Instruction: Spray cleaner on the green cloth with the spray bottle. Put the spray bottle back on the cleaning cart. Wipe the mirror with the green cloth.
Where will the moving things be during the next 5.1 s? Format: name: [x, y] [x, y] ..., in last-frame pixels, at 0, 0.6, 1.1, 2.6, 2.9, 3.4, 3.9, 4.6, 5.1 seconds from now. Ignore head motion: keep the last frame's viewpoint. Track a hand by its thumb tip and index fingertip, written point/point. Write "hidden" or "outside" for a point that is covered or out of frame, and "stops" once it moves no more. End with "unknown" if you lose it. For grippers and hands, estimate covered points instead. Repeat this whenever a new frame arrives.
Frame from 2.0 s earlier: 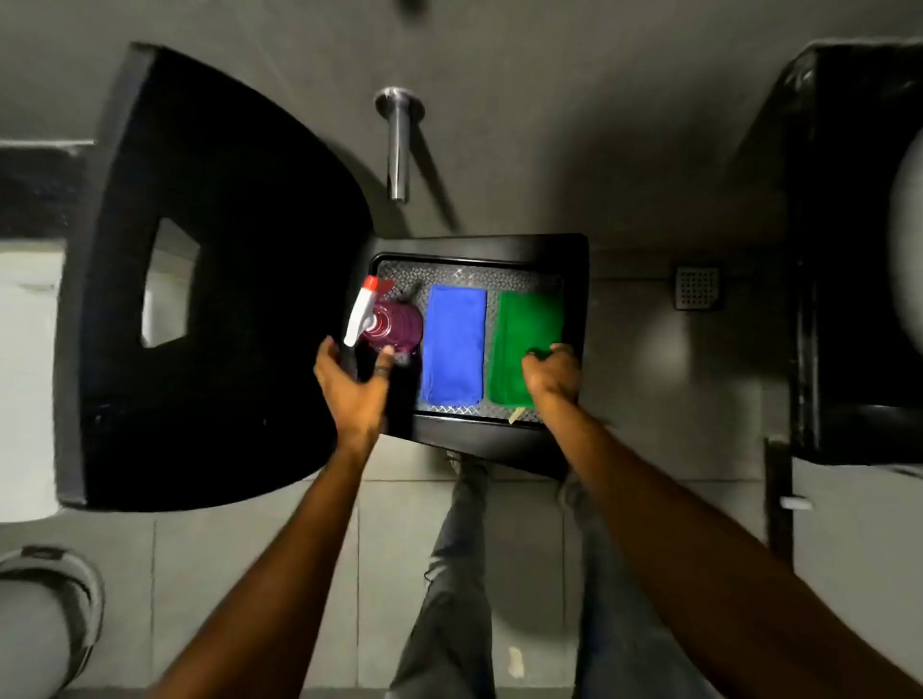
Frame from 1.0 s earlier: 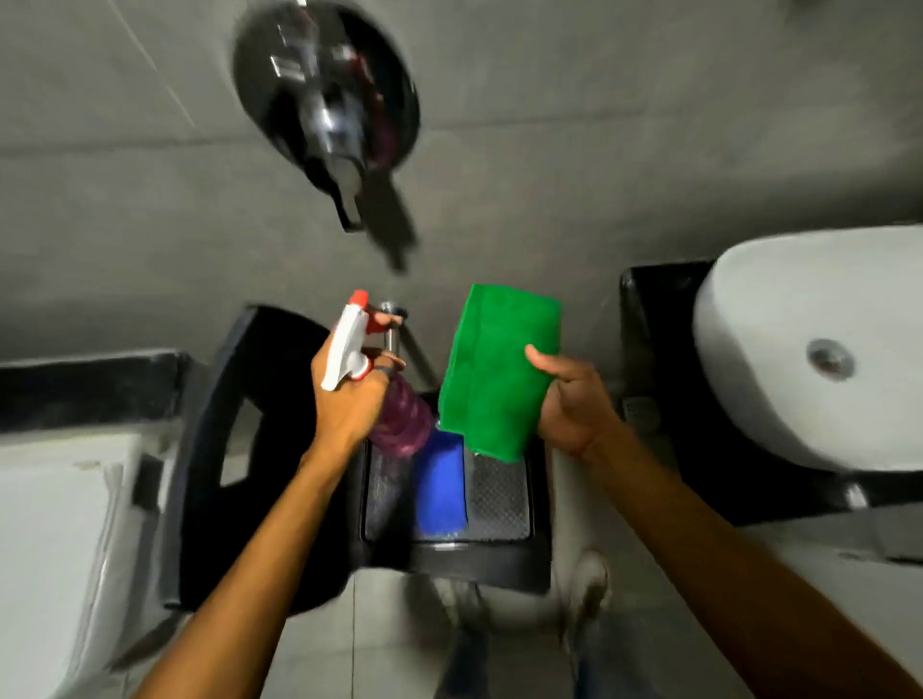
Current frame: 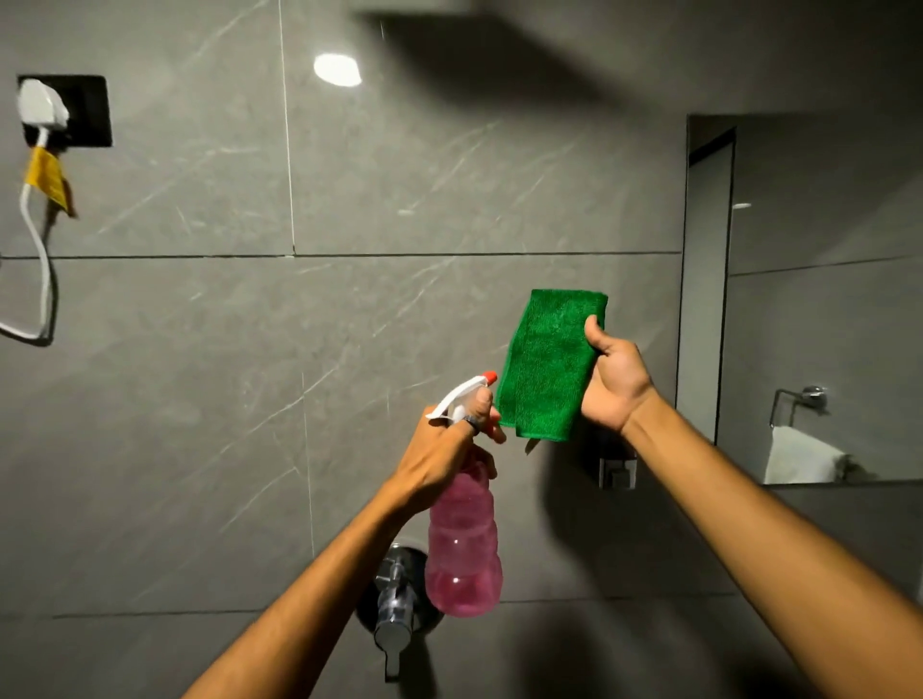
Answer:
pink spray bottle: [463, 516] [469, 526] [437, 666] outside hidden hidden hidden hidden hidden
green cloth: [549, 363] [560, 369] [539, 453] outside [701, 547] [802, 164] [744, 171] [820, 161] outside
left hand: [491, 390]/[497, 372] [477, 398]/[481, 379] [455, 547]/[463, 528] outside [597, 549]/[582, 494] [662, 213]/[648, 165] [661, 205]/[648, 159] [669, 253]/[652, 207] [671, 255]/[659, 207]
right hand: [585, 319]/[538, 329] [594, 327]/[551, 334] [569, 413]/[529, 422] [599, 696]/[551, 694] [733, 518]/[685, 512] [767, 133]/[806, 105] [711, 162]/[728, 117] [798, 136]/[810, 98] outside

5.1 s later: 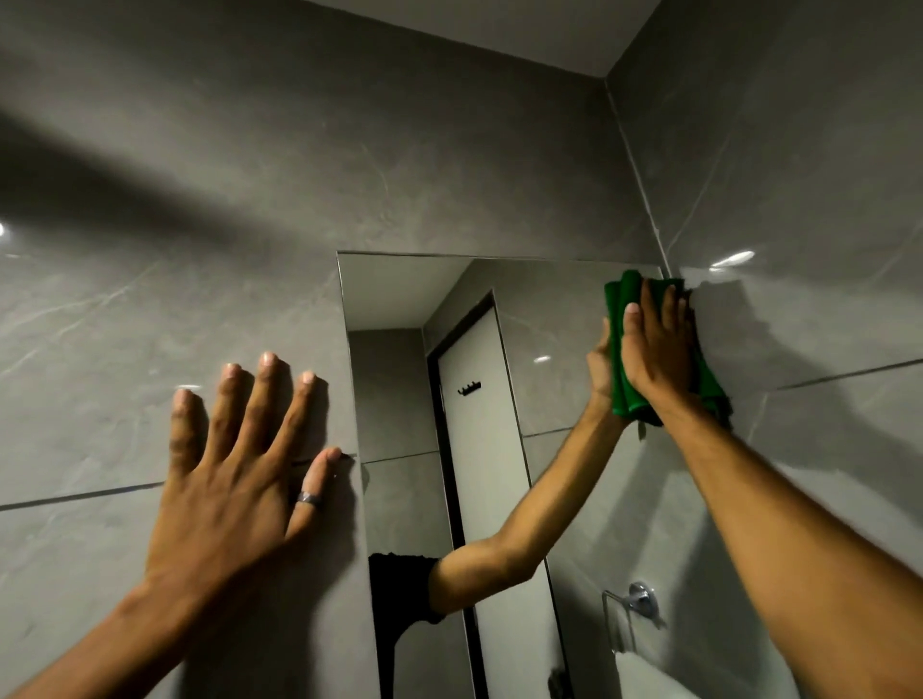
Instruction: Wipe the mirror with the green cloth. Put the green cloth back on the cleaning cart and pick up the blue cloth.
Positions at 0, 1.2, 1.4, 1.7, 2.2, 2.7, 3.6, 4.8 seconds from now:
green cloth: [663, 350] [582, 481] [700, 497] [671, 532] [438, 684] outside outside hidden
left hand: [326, 467]/[300, 383] [339, 588]/[318, 488] [337, 590]/[318, 489] [344, 588]/[327, 485] [332, 622]/[337, 514] [297, 680]/[343, 574] [311, 679]/[351, 569] unknown
right hand: [636, 308]/[651, 284] [548, 457]/[557, 405] [674, 464]/[685, 425] [645, 492]/[661, 450] outside/[390, 615] [618, 678]/[629, 605] outside unknown

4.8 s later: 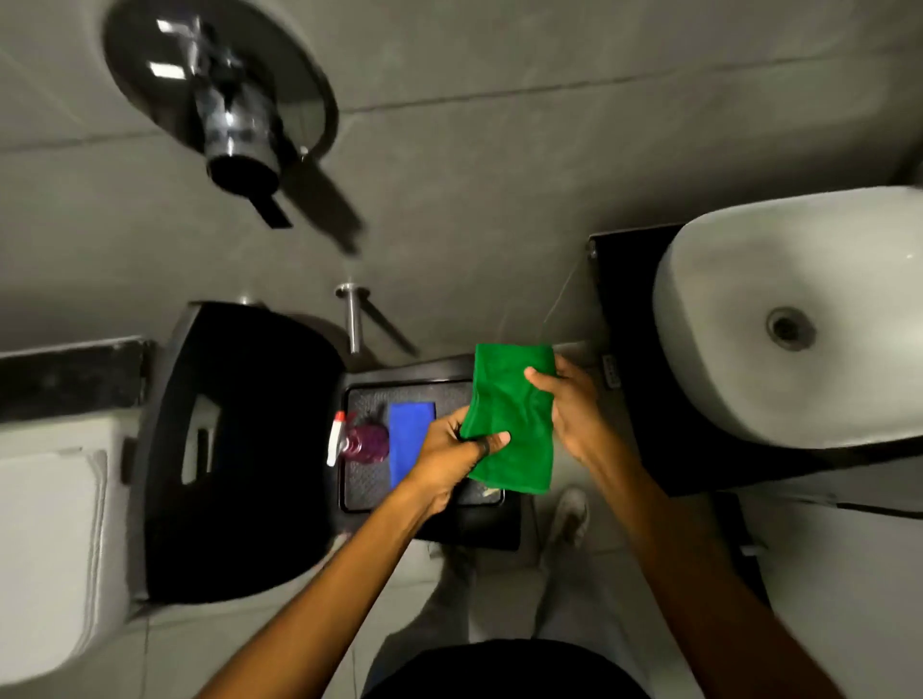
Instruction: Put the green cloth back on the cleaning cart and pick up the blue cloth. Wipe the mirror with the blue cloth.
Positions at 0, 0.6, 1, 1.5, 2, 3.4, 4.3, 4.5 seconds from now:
green cloth: [512, 417] [453, 431] [442, 435] [445, 414] stops
blue cloth: [411, 437] [411, 437] [407, 442] [451, 445] [879, 39] hidden hidden hidden
left hand: [504, 445]/[500, 422] [468, 479]/[456, 469] [421, 470]/[384, 482] [461, 440]/[462, 439] outside unknown
right hand: [523, 378]/[518, 363] [480, 421]/[471, 402] [463, 427]/[457, 408] [491, 419]/[475, 440] outside unknown

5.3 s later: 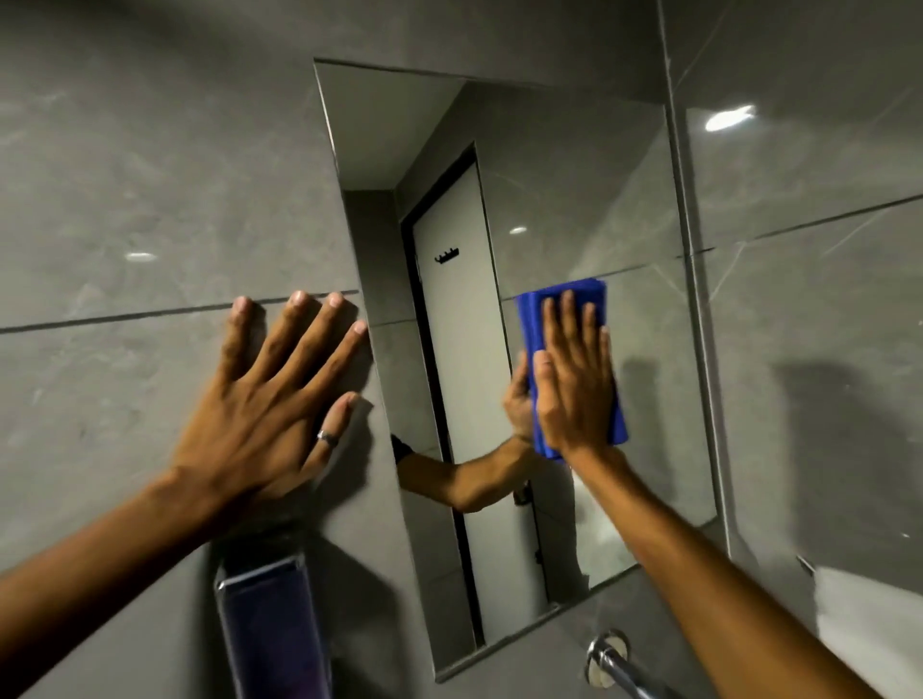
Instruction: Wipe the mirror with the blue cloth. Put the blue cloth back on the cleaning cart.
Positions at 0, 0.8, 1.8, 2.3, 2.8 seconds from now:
blue cloth: [571, 368] [598, 499] [425, 620] outside hidden
left hand: [347, 403]/[351, 323] [337, 448]/[351, 368] [342, 449]/[363, 369] outside unknown
right hand: [544, 352]/[558, 306] [573, 489]/[581, 440] [386, 644]/[397, 573] outside unknown

